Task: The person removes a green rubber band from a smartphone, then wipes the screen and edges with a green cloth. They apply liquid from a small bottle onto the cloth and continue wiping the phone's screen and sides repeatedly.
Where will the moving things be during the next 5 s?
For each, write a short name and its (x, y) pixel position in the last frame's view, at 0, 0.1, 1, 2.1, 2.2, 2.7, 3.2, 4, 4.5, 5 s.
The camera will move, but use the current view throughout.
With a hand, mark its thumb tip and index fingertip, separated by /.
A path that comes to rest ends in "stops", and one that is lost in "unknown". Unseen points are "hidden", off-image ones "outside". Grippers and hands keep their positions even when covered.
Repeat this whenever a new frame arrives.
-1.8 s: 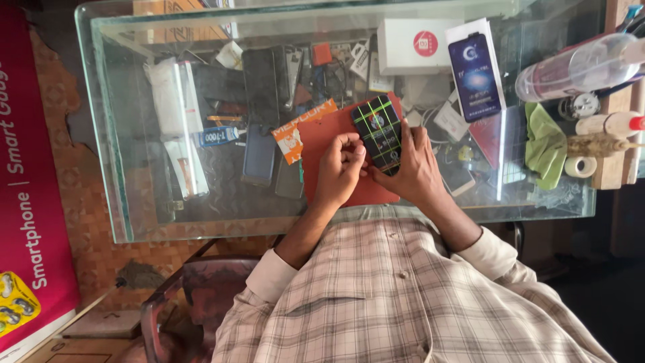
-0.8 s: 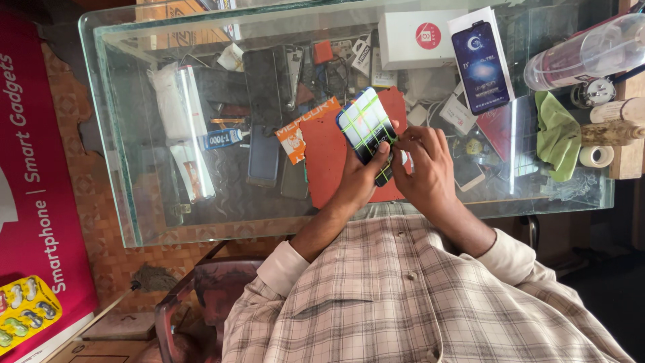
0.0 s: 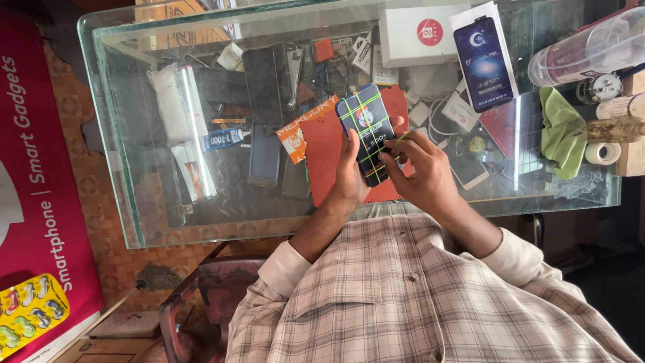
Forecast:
blue-edged smartphone: (370, 135) (372, 134) (372, 138) (364, 123) (371, 129) (387, 161) (387, 161) (385, 161) (385, 158) (388, 169)
bunch of green rubber bands: (373, 136) (377, 138) (387, 135) (366, 162) (364, 161) (425, 119) (425, 110) (416, 141) (410, 148) (470, 89)
printed screen film: (370, 135) (372, 134) (372, 138) (364, 123) (371, 129) (387, 161) (387, 161) (385, 161) (385, 158) (388, 169)
left hand: (347, 129)/(379, 111) (346, 133)/(376, 111) (355, 126)/(391, 118) (339, 128)/(376, 102) (344, 129)/(385, 115) (364, 137)/(404, 148) (377, 139)/(401, 147) (355, 134)/(400, 150) (367, 139)/(399, 149) (360, 144)/(409, 148)
right hand: (386, 157)/(389, 143) (381, 153)/(386, 145) (399, 144)/(402, 137) (380, 172)/(371, 184) (381, 172)/(369, 180) (401, 141)/(403, 130) (407, 138)/(414, 128) (396, 167)/(396, 154) (404, 177)/(409, 172) (465, 93)/(456, 104)

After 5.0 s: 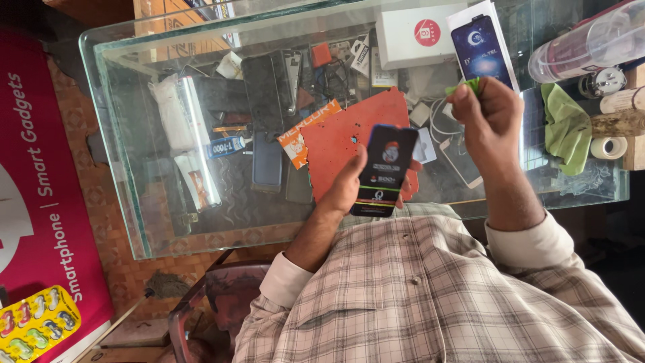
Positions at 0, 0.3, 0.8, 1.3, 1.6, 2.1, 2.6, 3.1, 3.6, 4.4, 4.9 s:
blue-edged smartphone: (385, 170) (375, 153) (377, 154) (376, 149) (375, 146) (352, 138) (363, 139) (354, 137) (334, 140) (366, 147) (366, 147)
bunch of green rubber bands: (464, 87) (400, 157) (397, 148) (392, 144) (393, 147) (409, 171) (397, 160) (397, 160) (419, 140) (412, 122) (414, 121)
printed screen film: (385, 170) (375, 153) (377, 154) (376, 149) (375, 146) (352, 138) (363, 139) (354, 137) (334, 140) (366, 147) (366, 147)
left hand: (355, 147)/(405, 149) (343, 132)/(397, 135) (354, 132)/(385, 140) (351, 128)/(381, 130) (350, 126)/(385, 124) (322, 113)/(368, 114) (336, 120)/(368, 107) (323, 119)/(358, 109) (321, 119)/(330, 112) (397, 137)/(393, 132) (369, 132)/(376, 130)
right hand: (459, 91)/(451, 102) (387, 185)/(385, 174) (391, 174)/(392, 164) (386, 169)/(393, 158) (385, 171)/(389, 158) (386, 197)/(391, 192) (383, 183)/(383, 175) (382, 182)/(395, 176) (401, 164)/(412, 161) (408, 133)/(404, 134) (410, 131)/(406, 130)

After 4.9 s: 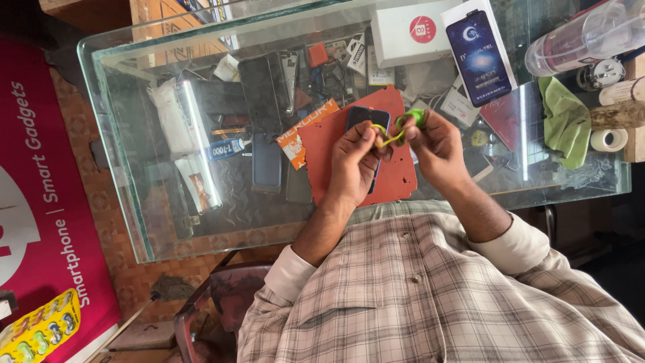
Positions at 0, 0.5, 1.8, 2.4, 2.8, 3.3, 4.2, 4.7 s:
blue-edged smartphone: (364, 146) (364, 146) (364, 146) (364, 146) (364, 146) (366, 147) (386, 143) (374, 157)
bunch of green rubber bands: (411, 119) (416, 124) (401, 151) (395, 146) (402, 134) (410, 61) (421, 59) (421, 59)
printed screen film: (364, 146) (364, 146) (364, 146) (364, 146) (364, 146) (366, 147) (386, 143) (374, 157)
left hand: (366, 131)/(374, 129) (390, 141)/(388, 130) (374, 137)/(379, 147) (384, 153)/(391, 147) (382, 151)/(386, 151) (398, 149)/(348, 111) (432, 138)/(398, 101) (543, 163)/(553, 119)
right hand: (408, 128)/(403, 128) (402, 133)/(399, 117) (432, 143)/(413, 159) (408, 152)/(395, 164) (409, 138)/(406, 128) (417, 55)/(417, 50) (610, 119)/outside outside

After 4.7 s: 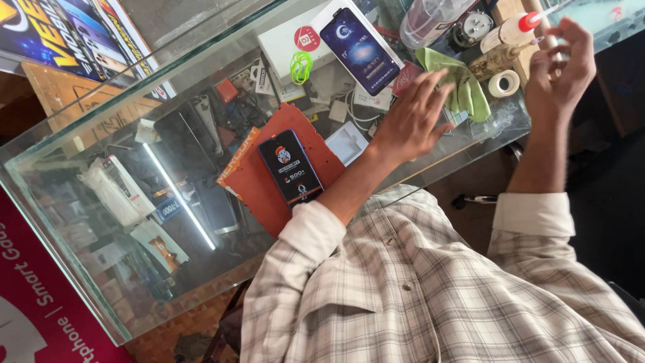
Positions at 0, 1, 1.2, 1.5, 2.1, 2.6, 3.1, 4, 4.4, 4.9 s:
green cloth: (459, 85) (384, 136) (374, 121) (372, 143) (379, 138) (380, 138) (378, 137) (378, 136) (385, 134) (348, 145)
small white bottle with red cap: (509, 34) (496, 103) (473, 123) (474, 129) (438, 152) (446, 152) (483, 138) (520, 45) (514, 37) (514, 37)
left hand: (457, 124)/(449, 81) (373, 141)/(366, 137) (362, 135)/(361, 135) (360, 140)/(352, 121) (376, 158)/(377, 122) (374, 158)/(376, 123) (373, 156)/(374, 122) (374, 153)/(372, 122) (376, 154)/(379, 128) (351, 156)/(347, 135)
right hand: (541, 56)/(557, 25) (494, 108)/(502, 82) (471, 131)/(478, 103) (475, 131)/(484, 107) (424, 160)/(440, 130) (430, 159)/(448, 131) (486, 150)/(503, 122) (522, 66)/(532, 23) (482, 127)/(512, 98) (374, 157)/(375, 148)

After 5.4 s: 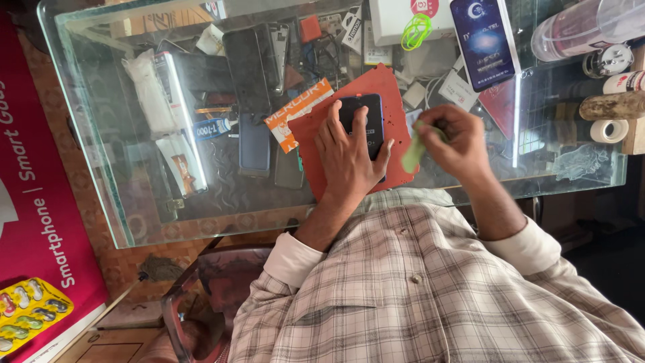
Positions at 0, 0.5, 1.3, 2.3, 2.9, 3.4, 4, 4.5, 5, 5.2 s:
blue-edged smartphone: (362, 137) (362, 139) (371, 131) (373, 124) (373, 124) (373, 124) (374, 125) (372, 127) stops
green cloth: (418, 147) (384, 95) (396, 129) (393, 101) (393, 109) (392, 116) (393, 100) (391, 101) (391, 133) (407, 137)
printed screen film: (362, 137) (362, 139) (371, 131) (373, 124) (373, 124) (373, 124) (374, 125) (372, 127) stops
left hand: (391, 139)/(361, 106) (390, 146)/(368, 113) (379, 128)/(371, 107) (377, 122)/(372, 98) (378, 119)/(372, 97) (378, 118)/(373, 97) (376, 118)/(371, 98) stops
right hand: (424, 127)/(426, 122) (384, 113)/(373, 98) (394, 124)/(390, 110) (395, 110)/(390, 98) (391, 114)/(385, 99) (397, 126)/(391, 115) (393, 107)/(391, 98) (389, 108)/(387, 98) (391, 138)/(385, 128) (407, 133)/(408, 124)

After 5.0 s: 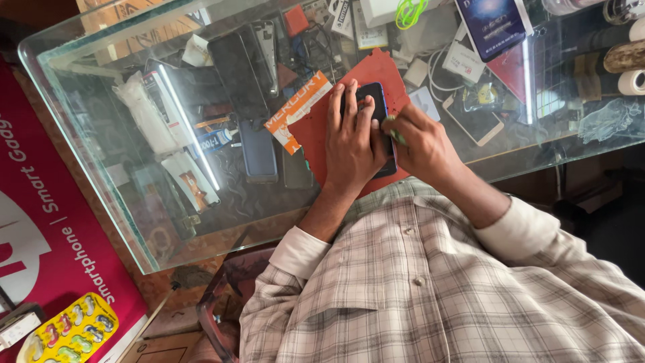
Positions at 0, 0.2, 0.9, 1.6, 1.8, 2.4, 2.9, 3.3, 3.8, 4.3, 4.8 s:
blue-edged smartphone: (371, 131) (372, 135) (358, 137) (359, 139) (358, 136) (358, 134) (355, 139) (357, 139) (375, 143) (380, 142) (373, 143)
green cloth: (395, 131) (412, 134) (395, 159) (383, 173) (382, 174) (395, 173) (394, 174) (426, 152) (462, 154) (373, 114) hidden
printed screen film: (371, 131) (372, 135) (358, 137) (359, 139) (363, 135) (363, 204) (261, 23) hidden hidden hidden hidden
red rubber mat: (355, 124) (355, 124) (355, 124) (355, 124) (355, 124) (355, 124) (355, 124) (351, 134) (365, 136) stops
left hand: (373, 123)/(369, 101) (375, 127)/(369, 103) (391, 142)/(379, 133) (351, 102)/(351, 101) (358, 137)/(357, 135) (354, 239)/(350, 238) (268, 59)/(235, 34) (341, 179)/(364, 101) (365, 176)/(379, 106) (377, 167)/(332, 89) (377, 166)/(324, 87)
right hand: (396, 136)/(388, 127) (412, 129)/(412, 120) (404, 149)/(415, 141) (369, 175)/(375, 165) (371, 177)/(374, 166) (396, 149)/(398, 152) (392, 152)/(395, 155) (430, 130)/(424, 131) (459, 128)/(463, 132) (375, 119)/(371, 108) (378, 121)/(361, 106)

